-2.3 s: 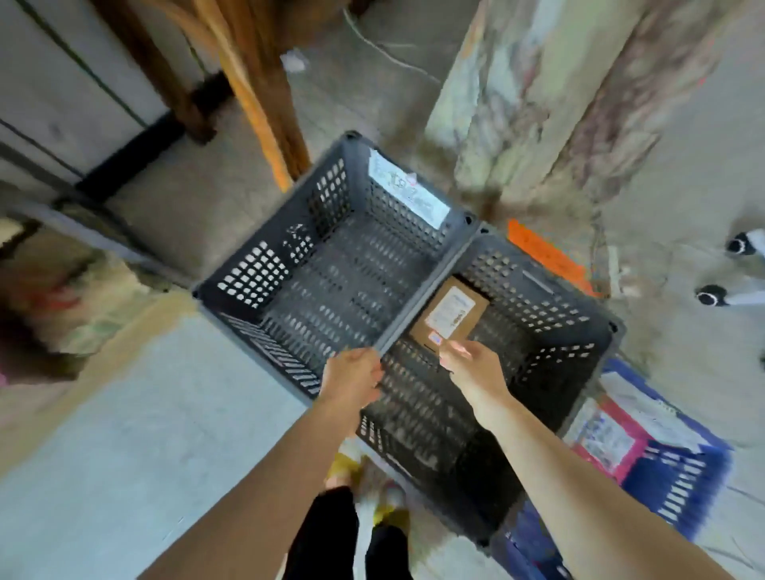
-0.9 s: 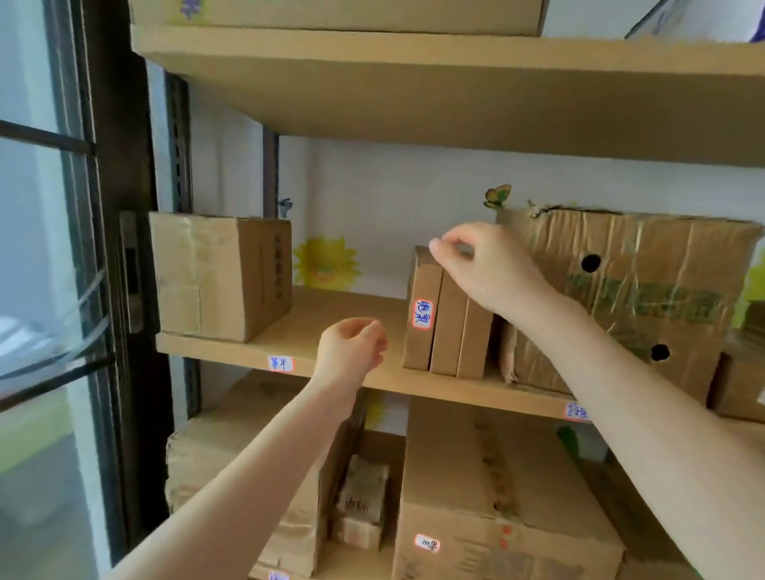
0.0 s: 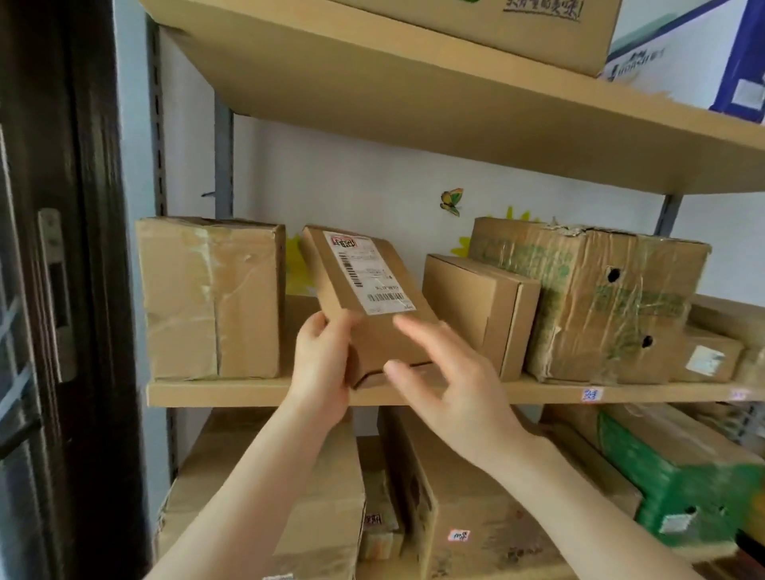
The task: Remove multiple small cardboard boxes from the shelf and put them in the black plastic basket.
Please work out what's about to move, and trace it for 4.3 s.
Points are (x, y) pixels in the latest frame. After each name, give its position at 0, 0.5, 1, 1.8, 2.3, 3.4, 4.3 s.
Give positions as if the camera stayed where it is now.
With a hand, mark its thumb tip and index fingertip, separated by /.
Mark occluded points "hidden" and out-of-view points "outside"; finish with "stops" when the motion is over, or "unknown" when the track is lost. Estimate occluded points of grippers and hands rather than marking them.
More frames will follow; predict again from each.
flat cardboard box with shipping label: (365, 301) (425, 336) outside outside outside outside outside
left hand: (360, 314)/(364, 307) (373, 347)/(402, 347) outside outside outside outside (662, 487)/(673, 504)
right hand: (385, 360)/(386, 311) (487, 362)/(495, 340) outside outside outside outside (743, 476)/(704, 466)

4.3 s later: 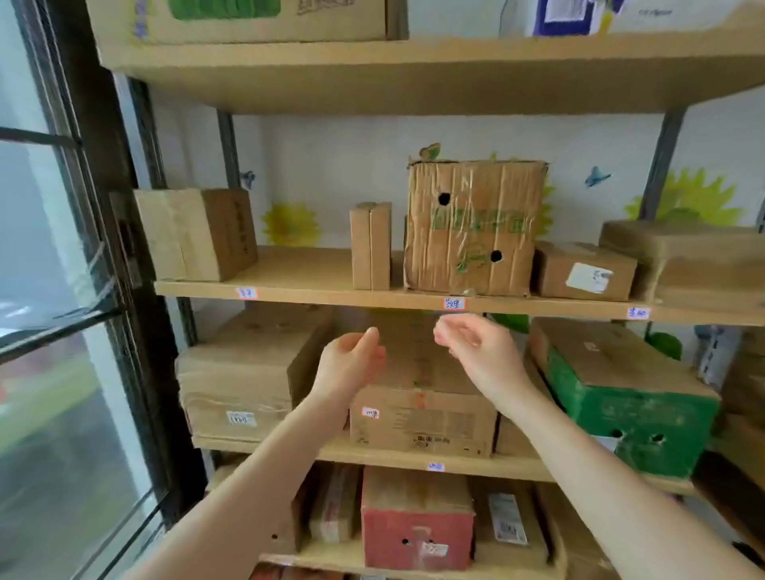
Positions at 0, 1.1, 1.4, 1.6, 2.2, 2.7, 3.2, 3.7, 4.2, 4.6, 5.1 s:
flat cardboard box with label and blue-lettered sticker: (361, 246) (315, 220) (264, 230) (253, 243) (323, 275) (718, 506) outside outside outside outside outside
left hand: (377, 328)/(386, 341) (328, 252)/(334, 243) (253, 229)/(272, 232) (234, 253)/(247, 245) (285, 285)/(291, 281) (634, 481)/(635, 476) outside outside outside outside outside
right hand: (435, 325)/(429, 324) (307, 207)/(320, 201) (239, 276)/(250, 250) (244, 255)/(262, 243) (336, 291)/(341, 273) outside unknown

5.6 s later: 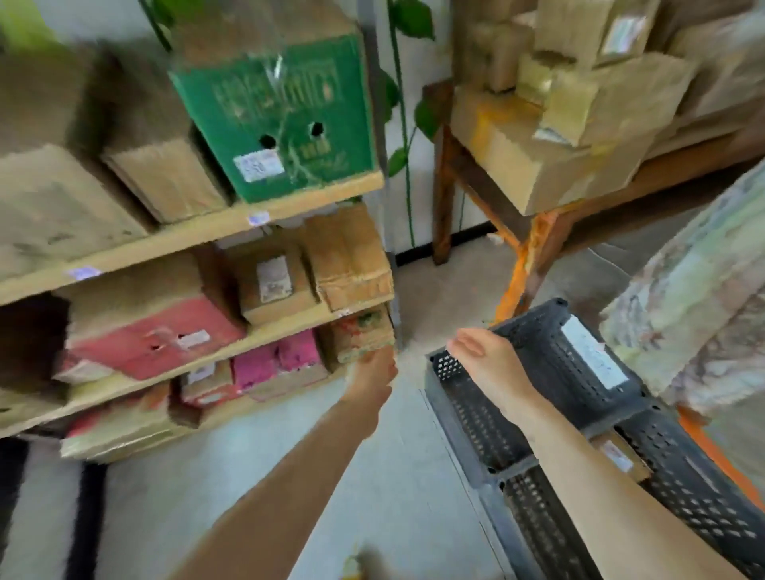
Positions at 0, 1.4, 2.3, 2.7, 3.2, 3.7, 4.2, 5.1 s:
flat cardboard box with label and black-lettered sticker: hidden outside outside outside (390, 355) (617, 511) (609, 508) (581, 471)
left hand: (390, 350)/(396, 359) outside outside outside (155, 418)/(195, 370) (573, 506)/(567, 487) (601, 485)/(596, 487) (585, 470)/(586, 474)

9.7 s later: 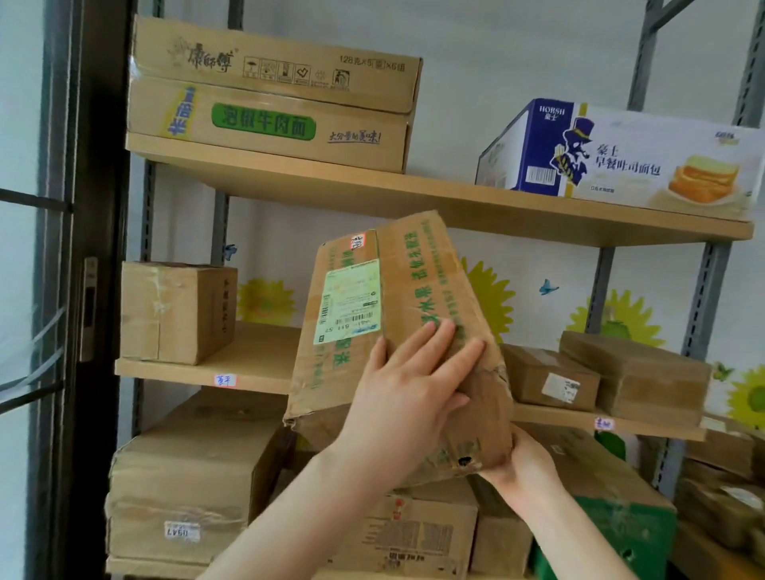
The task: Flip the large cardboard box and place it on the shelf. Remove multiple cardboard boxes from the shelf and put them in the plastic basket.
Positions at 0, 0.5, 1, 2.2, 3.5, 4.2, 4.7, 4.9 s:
large worn cardboard box with holes and green print: (394, 341) (409, 350) (431, 370) (420, 328) (434, 334) stops
small taped cardboard box with white labels: (550, 377) (550, 377) (550, 377) (550, 377) (569, 330) (554, 358) (590, 433) (647, 536)
left hand: (463, 393)/(471, 344) (417, 392)/(345, 319) (390, 393)/(363, 333) (387, 324)/(374, 311) (553, 336)/(553, 332) (538, 377)/(514, 360) (545, 448)/(540, 428) (591, 533)/(587, 513)
right hand: (498, 425)/(482, 412) (495, 428)/(483, 421) (477, 429)/(478, 392) (458, 351)/(465, 335) (611, 343)/(574, 347) (602, 371)/(593, 361) (645, 463)/(628, 450) outside/(694, 570)

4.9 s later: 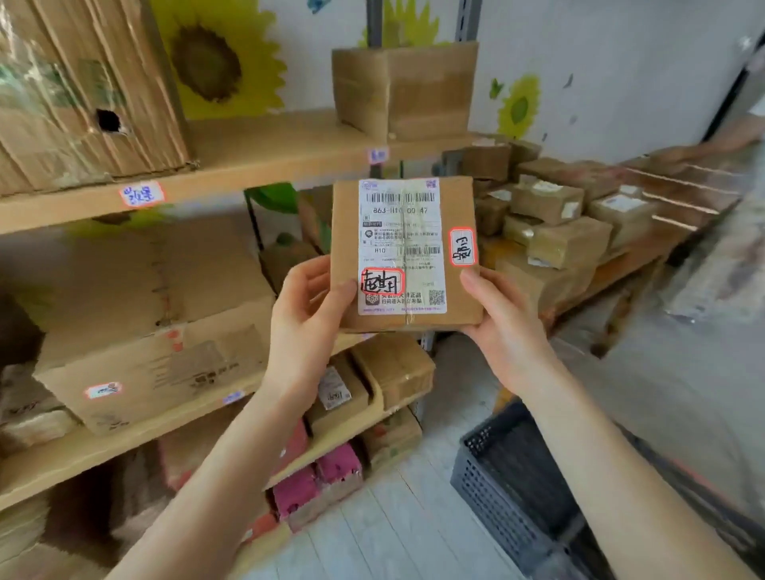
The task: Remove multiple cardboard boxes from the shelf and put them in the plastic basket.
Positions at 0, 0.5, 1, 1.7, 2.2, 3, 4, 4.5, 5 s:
small taped cardboard box with white labels: (406, 254) (707, 513) outside outside outside (731, 522) hidden hidden hidden
left hand: (350, 277)/(344, 257) (659, 500)/(643, 492) outside outside outside (669, 488)/(671, 500) (392, 269)/(379, 282) (393, 116)/(380, 132) (387, 77)/(404, 92)
right hand: (461, 275)/(450, 267) outside/(764, 560) outside outside outside (713, 520)/(704, 529) (500, 230)/(478, 236) (502, 57)/(493, 61) (463, 31)/(453, 27)

